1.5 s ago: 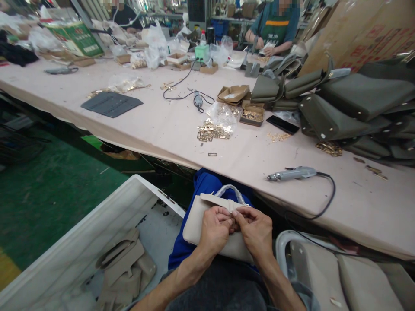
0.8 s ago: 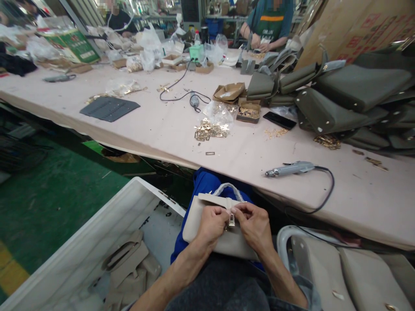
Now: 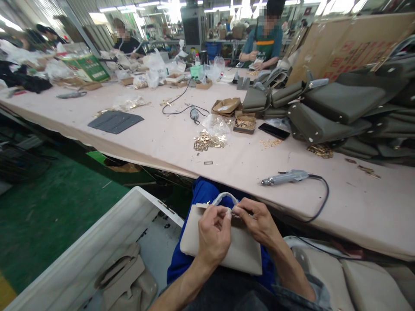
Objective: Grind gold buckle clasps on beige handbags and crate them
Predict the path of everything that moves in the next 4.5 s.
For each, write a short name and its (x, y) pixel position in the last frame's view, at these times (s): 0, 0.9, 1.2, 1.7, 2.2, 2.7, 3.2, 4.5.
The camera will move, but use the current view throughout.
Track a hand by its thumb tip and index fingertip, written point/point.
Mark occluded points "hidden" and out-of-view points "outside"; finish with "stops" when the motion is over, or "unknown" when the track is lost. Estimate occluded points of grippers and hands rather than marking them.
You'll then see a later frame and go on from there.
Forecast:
beige handbag: (223, 239) (223, 242) (223, 242) (223, 241) (221, 235) (210, 226) (210, 226) (218, 235)
gold buckle clasp: (231, 212) (234, 213) (234, 212) (235, 209) (234, 207) (227, 201) stops
rectangular metal backing plate: (208, 162) (208, 162) (208, 162) (208, 162) (208, 162) (208, 162) (205, 164) (229, 198)
left hand: (229, 214)/(229, 213) (240, 211)/(239, 207) (238, 211)/(236, 208) (238, 208)/(236, 209) (238, 204)/(237, 208) (231, 198)/(232, 207) (228, 197)/(230, 207) (231, 200)/(236, 201)
right hand: (236, 208)/(237, 217) (238, 205)/(236, 209) (238, 205)/(236, 209) (238, 202)/(236, 207) (233, 198)/(234, 207) (220, 169)/(222, 173) (208, 164)/(206, 163) (231, 194)/(230, 194)

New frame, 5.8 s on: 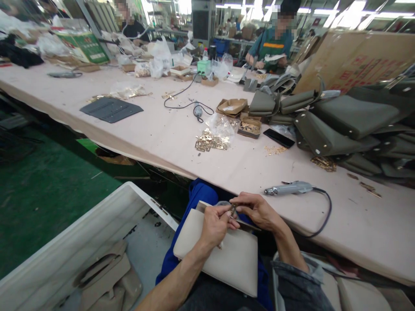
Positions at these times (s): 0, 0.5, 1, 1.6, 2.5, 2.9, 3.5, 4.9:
right hand: (237, 209)/(231, 204) (242, 209)/(235, 208) (243, 211)/(236, 208) (243, 211)/(237, 207) (242, 210)/(236, 207) (243, 209)/(238, 206) (247, 211)/(241, 208) (242, 213)/(240, 208)

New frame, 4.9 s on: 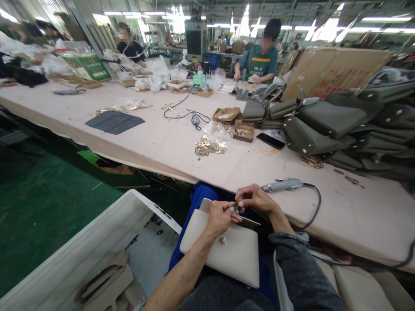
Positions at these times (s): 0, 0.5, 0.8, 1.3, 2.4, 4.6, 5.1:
beige handbag: (222, 242) (222, 242) (223, 243) (223, 242) (224, 228) hidden hidden
right hand: (241, 206)/(238, 203) (241, 207)/(238, 203) (241, 206)/(237, 201) (240, 206)/(237, 201) (264, 186)/(267, 185) unknown

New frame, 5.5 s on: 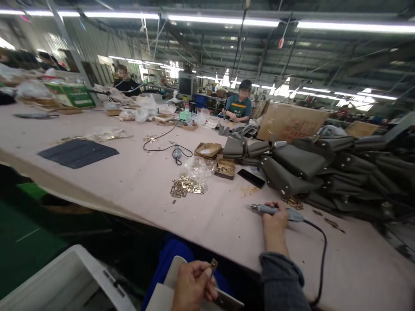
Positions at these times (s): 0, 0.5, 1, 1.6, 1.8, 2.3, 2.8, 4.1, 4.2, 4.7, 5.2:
beige handbag: (189, 295) (189, 292) (190, 288) (192, 288) (192, 288) (192, 290) outside outside outside outside outside
gold buckle clasp: (213, 266) (211, 264) (212, 263) (213, 262) (213, 262) (213, 262) (213, 264) (209, 271) (209, 271) (208, 279) (207, 278)
rectangular metal backing plate: (213, 265) (211, 263) (212, 262) (213, 262) (213, 262) (213, 261) (213, 263) (209, 270) (209, 269) (208, 273) (207, 276)
gray corded electric rotary tool: hidden (268, 205) (268, 204) (267, 204) (268, 205) (269, 205) (284, 228) (245, 271) (241, 267) (221, 254) (277, 247)
left hand: (214, 264)/(213, 277) (214, 263)/(213, 275) (214, 262)/(213, 274) (216, 263)/(214, 273) (216, 263)/(214, 272) (215, 263)/(213, 271) (215, 265)/(214, 274) (211, 273)/(213, 281) (211, 273)/(212, 281) (210, 280)/(212, 290) (213, 277)/(215, 268)

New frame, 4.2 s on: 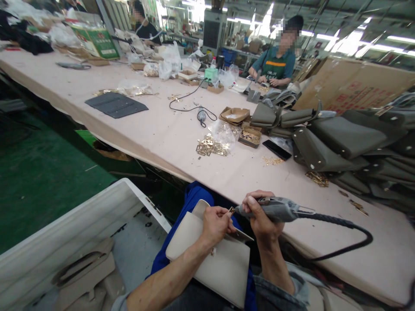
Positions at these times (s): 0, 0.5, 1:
gray corded electric rotary tool: (269, 209) (251, 197) (311, 200)
right hand: (250, 199)/(254, 198) (230, 197)/(235, 196) (302, 192)/(304, 191)

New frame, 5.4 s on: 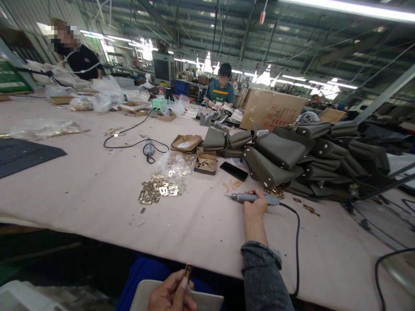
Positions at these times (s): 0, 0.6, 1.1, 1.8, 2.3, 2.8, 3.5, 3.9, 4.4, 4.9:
beige handbag: hidden hidden hidden (176, 306) (176, 308) (174, 310) outside outside outside outside
gold buckle clasp: hidden hidden hidden (188, 272) (188, 272) (188, 271) (185, 285) stops
rectangular metal backing plate: hidden hidden hidden (188, 271) (188, 271) (188, 270) (185, 283) stops
gray corded electric rotary tool: (255, 199) (255, 198) (255, 199) (258, 202) (258, 202) (259, 202) (248, 265) (228, 290) (226, 294) (227, 297)
right hand: (255, 190)/(259, 194) (254, 191)/(258, 194) (255, 190)/(259, 194) (257, 193)/(262, 197) (258, 194)/(263, 197) (259, 192)/(263, 198) (243, 253)/(246, 245) (217, 275)/(222, 269) (213, 279)/(218, 272) (212, 280)/(218, 274)

